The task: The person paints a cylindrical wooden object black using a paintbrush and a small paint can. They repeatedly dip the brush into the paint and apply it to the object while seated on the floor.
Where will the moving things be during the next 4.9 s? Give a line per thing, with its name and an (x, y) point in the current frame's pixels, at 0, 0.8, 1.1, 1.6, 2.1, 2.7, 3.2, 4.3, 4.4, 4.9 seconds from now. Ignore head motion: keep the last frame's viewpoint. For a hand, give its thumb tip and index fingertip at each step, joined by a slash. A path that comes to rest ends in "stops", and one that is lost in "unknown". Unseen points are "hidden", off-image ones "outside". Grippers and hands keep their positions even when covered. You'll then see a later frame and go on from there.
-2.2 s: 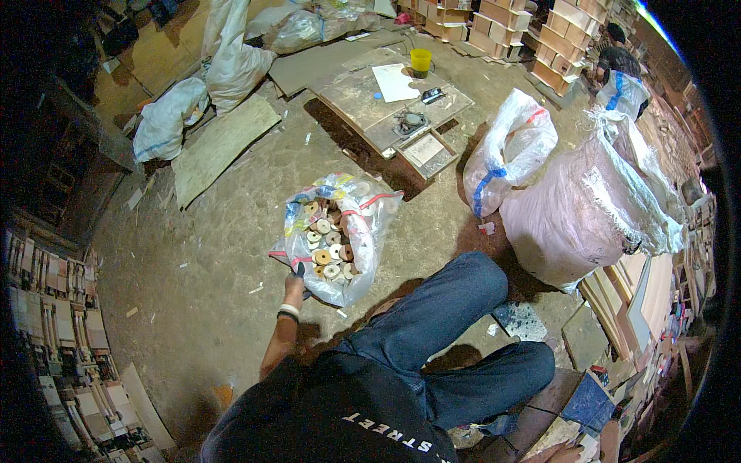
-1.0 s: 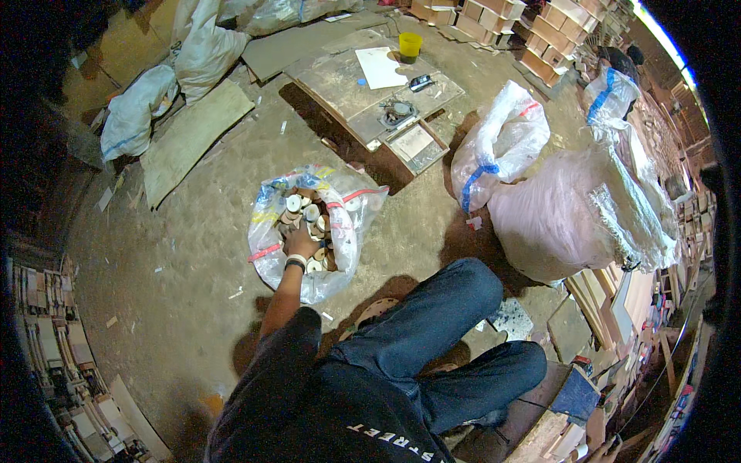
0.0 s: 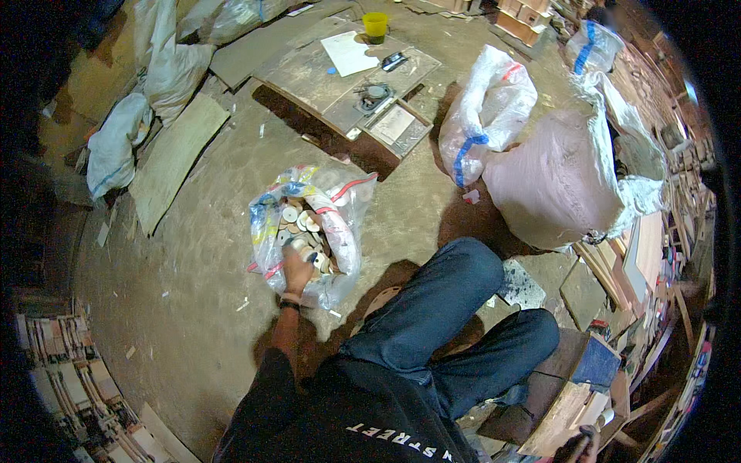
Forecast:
thin metal rod with handle: hidden (398, 371) (398, 371) (392, 354) (390, 342) (395, 349) (397, 343) (441, 281) (452, 280) (492, 334)
stack of wooden discs: (300, 247) (266, 226) (265, 220) (278, 217) (284, 217) (281, 207) (267, 209) (456, 362) (462, 368) (464, 431)
left hand: (314, 258)/(294, 241) (277, 222)/(266, 218) (266, 213)/(263, 207) (261, 209)/(269, 201) (295, 215)/(291, 214) (261, 196)/(272, 196) (244, 202)/(262, 192) (442, 219)/(440, 227) (461, 211)/(455, 219) (531, 335)/(530, 305)
right hand: (575, 429)/(576, 419) (452, 431)/(445, 418) (457, 428)/(450, 417) (465, 425)/(461, 418) (470, 422)/(462, 404) (477, 423)/(464, 398) (476, 414)/(461, 390) (465, 420)/(471, 402) (467, 425)/(479, 405) (450, 457)/(478, 432)

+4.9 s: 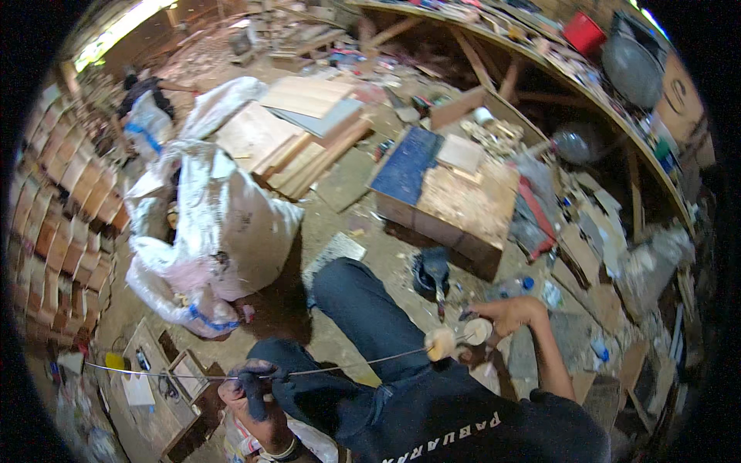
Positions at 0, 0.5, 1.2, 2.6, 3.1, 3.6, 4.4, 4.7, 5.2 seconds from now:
thin metal rod with handle: (303, 373) (301, 350) (312, 390) (328, 368) (335, 367) (346, 375) hidden hidden hidden
left hand: (258, 386)/(254, 365) (374, 350)/(373, 343) outside outside outside (325, 447)/(307, 453) (310, 442)/(305, 441) (315, 444)/(308, 443) (305, 450)/(292, 452)
right hand: (488, 349)/(463, 320) (430, 362)/(415, 332) (387, 384)/(375, 384) (384, 375)/(373, 373) (384, 371)/(372, 368) (378, 371)/(368, 369) stops

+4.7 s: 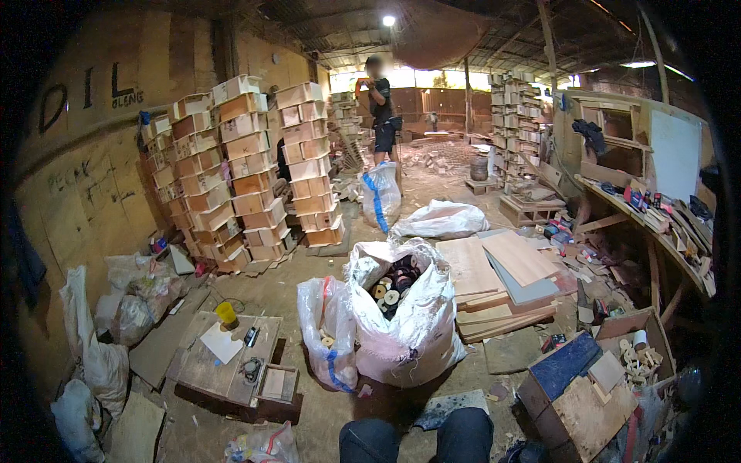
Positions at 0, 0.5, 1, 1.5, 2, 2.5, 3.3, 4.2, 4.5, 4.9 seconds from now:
thin metal rod with handle: hidden hidden outside outside (385, 461) outside outside outside outside outside
stack of wooden discs: hidden hidden hidden hidden hidden (302, 437) (308, 447) (329, 449) (331, 460) (381, 458)
left hand: outside outside outside outside outside (291, 442)/(300, 419) (308, 458)/(310, 430) outside/(347, 442) outside/(352, 452) (334, 434)/(355, 421)

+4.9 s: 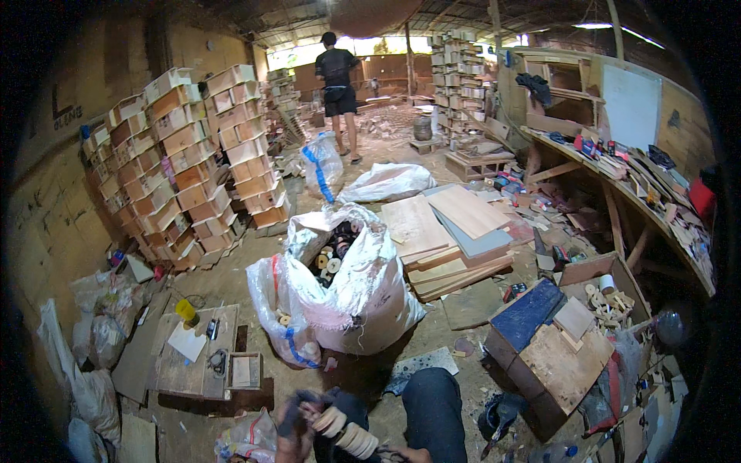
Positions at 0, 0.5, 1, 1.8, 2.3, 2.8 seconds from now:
thin metal rod with handle: (368, 447) (421, 427) (386, 417) (371, 406) hidden hidden
left hand: (292, 413)/(313, 397) (432, 438)/(447, 431) (296, 420)/(294, 412) outside/(257, 460) outside outside
right hand: (387, 462)/(382, 449) (489, 448)/(480, 428) (424, 456)/(415, 456) (408, 443)/(401, 443) (413, 435)/(408, 435) (420, 427)/(415, 426)

